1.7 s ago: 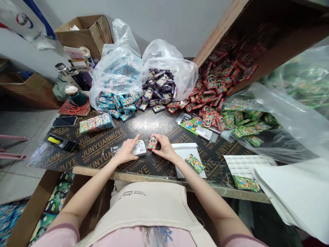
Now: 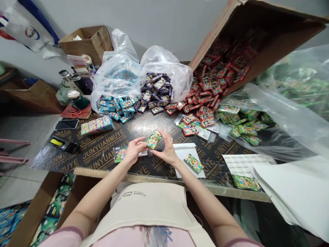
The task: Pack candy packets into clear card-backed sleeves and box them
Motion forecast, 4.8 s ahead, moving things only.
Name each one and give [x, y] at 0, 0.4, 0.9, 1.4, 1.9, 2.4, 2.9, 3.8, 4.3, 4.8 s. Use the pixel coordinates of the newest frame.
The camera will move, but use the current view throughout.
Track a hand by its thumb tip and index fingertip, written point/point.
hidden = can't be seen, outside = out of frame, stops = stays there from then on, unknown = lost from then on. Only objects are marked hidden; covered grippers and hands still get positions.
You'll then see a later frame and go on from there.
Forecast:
clear card-backed sleeve: [129, 153] [129, 153] [130, 151] [135, 148] [149, 158] [151, 158] [153, 159] [150, 152] stops
green candy packet: [154, 139] [147, 147] [156, 147] hidden hidden hidden hidden hidden hidden hidden
small white sticker sheet: [188, 159] [188, 159] [188, 159] [188, 159] [188, 159] [188, 159] [188, 159] [188, 164] [188, 168] [191, 170]
green candy packet: [194, 163] [194, 163] [194, 163] [194, 163] [194, 163] [194, 163] [194, 163] [193, 164] [199, 174] [199, 174]
left hand: [147, 144]/[146, 139] [151, 152]/[150, 145] [141, 160]/[141, 138] [144, 152]/[138, 134] [142, 139]/[143, 142] [149, 142]/[148, 141] [154, 145]/[152, 146] [180, 157]/[181, 158] [182, 160]/[180, 154] [184, 158]/[183, 160]
right hand: [153, 149]/[158, 130] [146, 159]/[142, 140] [152, 154]/[154, 137] [148, 145]/[157, 129] [155, 138]/[160, 130] [160, 140]/[158, 140] [161, 142]/[159, 144] [192, 165]/[193, 159] [194, 159]/[193, 151] [196, 159]/[196, 158]

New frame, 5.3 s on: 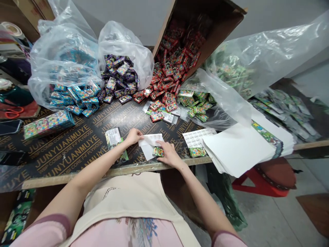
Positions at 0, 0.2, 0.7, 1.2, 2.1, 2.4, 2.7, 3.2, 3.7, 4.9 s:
clear card-backed sleeve: [116, 143] [116, 143] [116, 143] [116, 143] [114, 148] [114, 150] [110, 152] [111, 151] [106, 129] [108, 152]
small white sticker sheet: [151, 146] [151, 144] [156, 151] stops
green candy packet: [159, 152] [166, 149] [162, 142] [165, 145] stops
left hand: [143, 138]/[142, 138] [143, 139]/[142, 139] [147, 143]/[146, 141] [147, 143]/[146, 138] [116, 135]/[115, 129] [118, 135]/[120, 133] [116, 138]/[116, 136] [117, 136]/[113, 133] [94, 131]/[93, 127] [114, 137]/[118, 136]
right hand: [158, 155]/[158, 140] [164, 152]/[164, 140] [158, 144]/[159, 134] [150, 138]/[149, 132] [146, 132]/[152, 120] [122, 129]/[125, 110] [115, 132]/[114, 114] [121, 125]/[127, 110] [126, 125]/[136, 115] [123, 128]/[124, 126]

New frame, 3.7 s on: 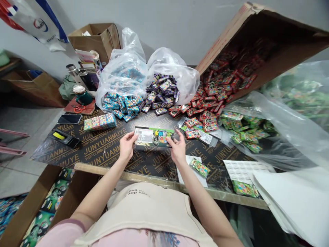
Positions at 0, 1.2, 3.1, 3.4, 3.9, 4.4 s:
clear card-backed sleeve: [154, 138] [155, 160] [102, 119] [101, 116] [98, 119] [98, 119]
left hand: [138, 136]/[135, 133] [155, 147]/[159, 147] [102, 125]/[104, 114] [107, 122]/[104, 106] [146, 152]/[148, 144] [161, 153]/[162, 144]
right hand: [167, 137]/[175, 129] [167, 141]/[167, 138] [206, 137]/[210, 132] [197, 138]/[199, 130] [199, 134]/[199, 127] [200, 131]/[197, 131]

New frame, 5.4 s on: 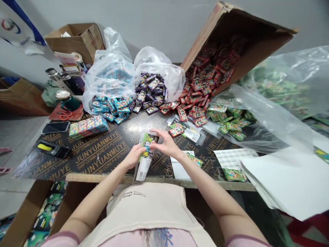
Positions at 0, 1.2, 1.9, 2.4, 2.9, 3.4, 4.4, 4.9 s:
clear card-backed sleeve: [146, 156] [152, 159] [150, 161] [148, 159] [122, 157] [120, 159] [126, 153] [126, 152]
blue candy packet: hidden hidden hidden hidden [126, 110] [137, 146] hidden hidden
left hand: [148, 148]/[151, 146] [148, 147]/[151, 148] [148, 147]/[147, 146] [146, 144]/[146, 144] [107, 149]/[103, 145] [139, 140]/[141, 139] [137, 161]/[137, 137] [142, 147]/[136, 133]
right hand: [150, 145]/[151, 129] [161, 141]/[157, 141] [156, 146]/[156, 147] [155, 144]/[152, 141] [128, 112]/[125, 109] [140, 156]/[136, 138] [143, 153]/[143, 139] [144, 121]/[150, 110]

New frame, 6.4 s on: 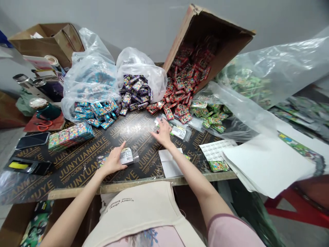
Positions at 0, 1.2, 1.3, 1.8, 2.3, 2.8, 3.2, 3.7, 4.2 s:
red candy packet: [163, 128] [138, 151] [136, 155] hidden hidden hidden hidden hidden hidden
green candy packet: hidden hidden hidden hidden [194, 121] [142, 136] [140, 142] [134, 152] [141, 151]
left hand: [126, 165]/[125, 142] [125, 166]/[125, 142] [125, 166]/[125, 142] [128, 162]/[134, 145] [129, 165]/[135, 153] [138, 141]/[135, 138] [138, 145]/[136, 142] [137, 150]/[131, 139] [126, 168]/[127, 145]
right hand: [151, 131]/[157, 120] [140, 159]/[136, 142] [138, 163]/[133, 144] [178, 127]/[183, 119] [193, 124]/[191, 120] [146, 135]/[144, 132] [139, 147]/[144, 129] [137, 164]/[139, 140] [141, 159]/[141, 143]

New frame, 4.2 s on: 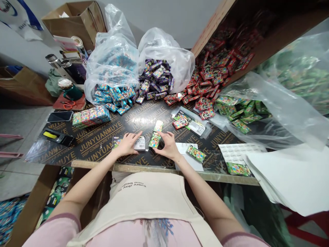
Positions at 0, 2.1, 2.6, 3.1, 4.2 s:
clear card-backed sleeve: [130, 143] [160, 152] hidden hidden [159, 161]
left hand: [138, 153]/[141, 132] [159, 137]/[156, 138] unknown
right hand: [155, 148]/[156, 132] [168, 136]/[165, 135] [182, 144]/[183, 144] [190, 148]/[188, 148] [157, 140]/[159, 139]

